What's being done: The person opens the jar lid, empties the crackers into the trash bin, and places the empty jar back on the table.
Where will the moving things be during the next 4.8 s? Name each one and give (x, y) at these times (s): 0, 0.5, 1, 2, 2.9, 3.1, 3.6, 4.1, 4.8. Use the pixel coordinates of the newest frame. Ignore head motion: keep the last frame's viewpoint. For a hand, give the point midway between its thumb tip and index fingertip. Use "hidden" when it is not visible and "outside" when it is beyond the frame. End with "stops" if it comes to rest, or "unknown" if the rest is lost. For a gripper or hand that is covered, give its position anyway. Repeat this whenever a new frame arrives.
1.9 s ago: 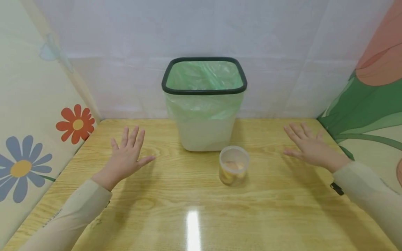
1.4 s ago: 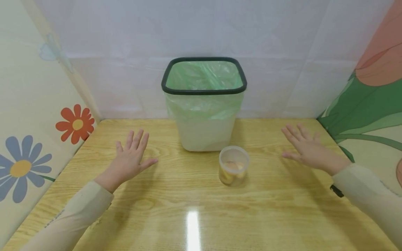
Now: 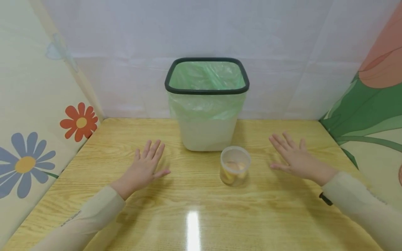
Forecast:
left hand: (159, 157) (163, 159) (167, 160) (173, 162) unknown
right hand: (263, 151) (259, 154) (255, 156) (247, 160) unknown

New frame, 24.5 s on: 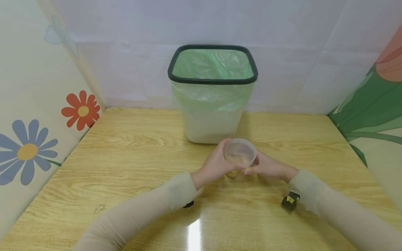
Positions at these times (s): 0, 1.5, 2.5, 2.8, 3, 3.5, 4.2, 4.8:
translucent round jar lid: (241, 152) (241, 152) (241, 152) (240, 151) (239, 151) (236, 150) (227, 149) (224, 150)
left hand: (231, 151) (228, 149) (231, 151) (230, 150) (229, 150) (225, 149) (217, 148) (213, 150)

